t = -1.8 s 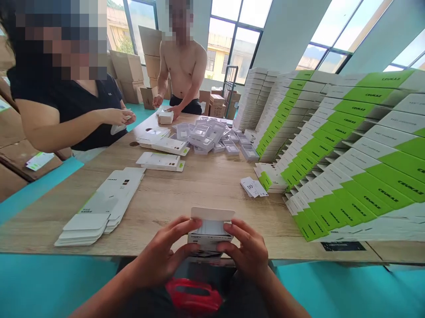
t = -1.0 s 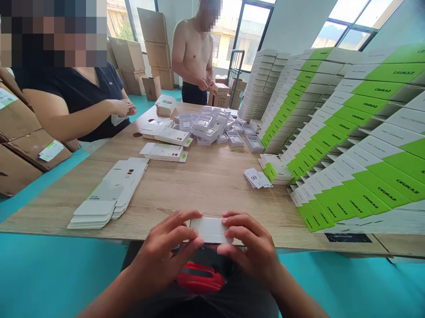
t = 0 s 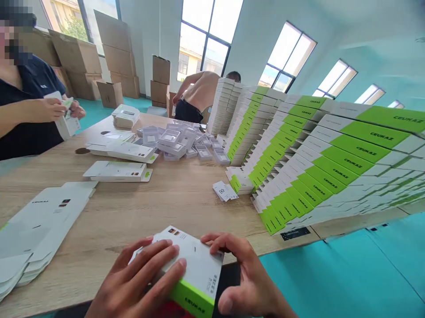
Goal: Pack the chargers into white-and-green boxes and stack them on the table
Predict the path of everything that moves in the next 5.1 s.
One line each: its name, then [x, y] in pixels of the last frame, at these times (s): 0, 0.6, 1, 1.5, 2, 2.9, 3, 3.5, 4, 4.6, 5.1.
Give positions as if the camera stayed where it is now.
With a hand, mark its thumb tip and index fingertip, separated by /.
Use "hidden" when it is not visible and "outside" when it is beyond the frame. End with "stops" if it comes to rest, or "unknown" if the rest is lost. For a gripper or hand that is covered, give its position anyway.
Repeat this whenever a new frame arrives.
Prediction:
white-and-green charger box: [186, 269] [236, 176] [241, 175] stops
white-and-green charger box: [120, 171] [120, 171] [120, 171] [141, 193] [143, 205] [140, 189] [132, 185] [132, 186] [135, 189] [150, 201] [181, 210]
clear plastic tray with charger: hidden hidden hidden hidden hidden hidden hidden [170, 147] [180, 156] [202, 233] [198, 219]
left hand: [172, 294]/[186, 269] [174, 219]/[185, 217] [157, 194]/[164, 184] [131, 201]/[155, 190] [137, 220]/[148, 198] [140, 204]/[152, 180] [120, 198]/[149, 181] [139, 204]/[148, 191] [142, 204]/[144, 174] [152, 212]/[160, 176] [162, 216]/[180, 189]
right hand: outside/[209, 258] [231, 182]/[230, 180] [208, 202]/[205, 204] [230, 193]/[227, 190] [233, 201]/[227, 195] [186, 180]/[180, 183] [182, 175]/[179, 176] [162, 141]/[158, 135] [187, 162]/[170, 142] [211, 250]/[200, 209] [191, 230]/[199, 190]

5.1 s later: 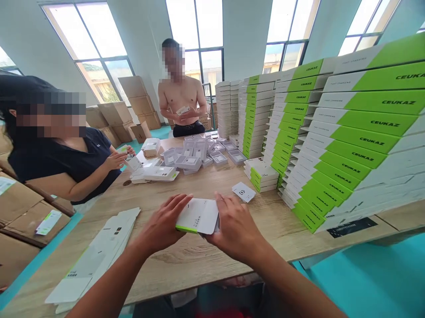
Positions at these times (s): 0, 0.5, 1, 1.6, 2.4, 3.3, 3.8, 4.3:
white-and-green charger box: [196, 216] [205, 252] [209, 278] [205, 272] [207, 269] [246, 168] [261, 167] [261, 167]
left hand: [186, 225]/[194, 197] [193, 249]/[180, 227] [180, 274]/[185, 253] [179, 293]/[183, 290] [180, 286]/[188, 272] [191, 237]/[190, 221] [193, 244]/[202, 227] [160, 180]/[172, 166]
right hand: [209, 234]/[211, 196] [219, 247]/[219, 222] [222, 260]/[214, 250] [219, 280]/[214, 282] [218, 276]/[208, 273] [246, 185]/[258, 171] [233, 194]/[230, 188] [245, 191]/[242, 189]

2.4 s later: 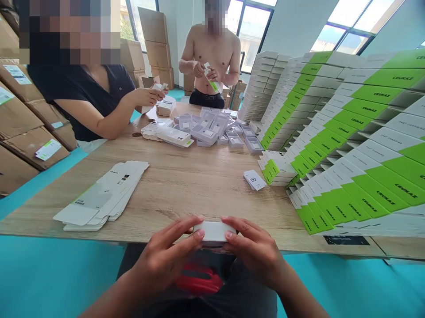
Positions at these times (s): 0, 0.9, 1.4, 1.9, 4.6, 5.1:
white-and-green charger box: [214, 234] [267, 156] [280, 161] stops
white-and-green charger box: [175, 136] [175, 136] [175, 136] [180, 132] [192, 169] [180, 156]
left hand: [190, 241]/[204, 233] [201, 203]/[204, 188] [196, 209]/[210, 197] [173, 141]/[186, 131] [190, 179]/[193, 155] [189, 174]/[188, 154]
right hand: [230, 244]/[224, 239] [266, 173]/[283, 162] [246, 177]/[245, 170] [259, 178]/[256, 176] [211, 149]/[207, 161] [203, 136]/[207, 124]

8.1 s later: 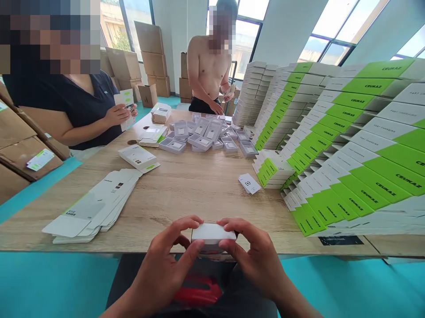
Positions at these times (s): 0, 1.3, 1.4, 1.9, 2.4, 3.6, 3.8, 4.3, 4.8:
white-and-green charger box: [213, 237] [273, 159] [270, 161] [276, 160] stops
white-and-green charger box: [138, 158] [138, 158] [138, 158] [142, 159] [186, 177] [179, 176] [182, 175] [182, 175] [173, 171]
left hand: [198, 239]/[198, 229] [200, 225]/[211, 213] [195, 224]/[207, 211] [143, 160]/[159, 155] [179, 193]/[191, 174] [178, 184]/[185, 175] [190, 188]/[192, 168] [184, 190]/[186, 159] [181, 191]/[179, 157]
right hand: [222, 243]/[223, 236] [277, 157]/[279, 156] [267, 163]/[268, 161] [229, 197]/[224, 198] [246, 191]/[247, 185] [253, 181]/[250, 184] [249, 173]/[245, 178] [203, 147]/[200, 159] [197, 141]/[200, 137]

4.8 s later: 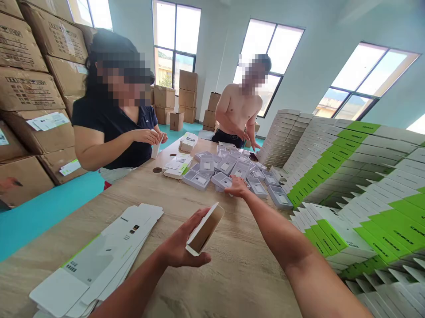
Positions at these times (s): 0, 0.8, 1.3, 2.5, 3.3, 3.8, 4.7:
white-and-green charger box: [204, 230] [217, 261] [225, 270] outside outside outside [335, 222]
clear plastic tray with charger: [223, 182] [236, 268] outside hidden hidden hidden hidden
left hand: [210, 264]/[213, 209] [207, 298]/[230, 242] [208, 307]/[236, 250] outside outside outside outside/[255, 314]
right hand: [226, 181]/[228, 177] [251, 286]/[230, 238] outside/[281, 292] outside outside outside [349, 251]/[368, 242]

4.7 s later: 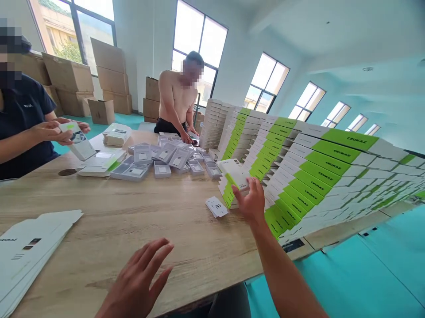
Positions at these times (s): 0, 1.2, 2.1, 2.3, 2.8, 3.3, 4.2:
white-and-green charger box: [27, 252] [27, 252] [111, 250] [124, 260] [136, 264] [167, 256] [172, 245]
clear plastic tray with charger: [130, 172] [155, 198] [154, 206] stops
left hand: [166, 267]/[173, 247] [143, 210]/[149, 194] [107, 267]/[115, 229] [116, 302]/[125, 234] [116, 293]/[145, 237] [163, 237]/[162, 236] [176, 254]/[171, 198]
right hand: [233, 188]/[243, 180] [195, 222]/[192, 225] [143, 224]/[138, 225] [147, 238]/[142, 240] [157, 264]/[159, 241] [186, 235]/[183, 253] [197, 226]/[180, 230]

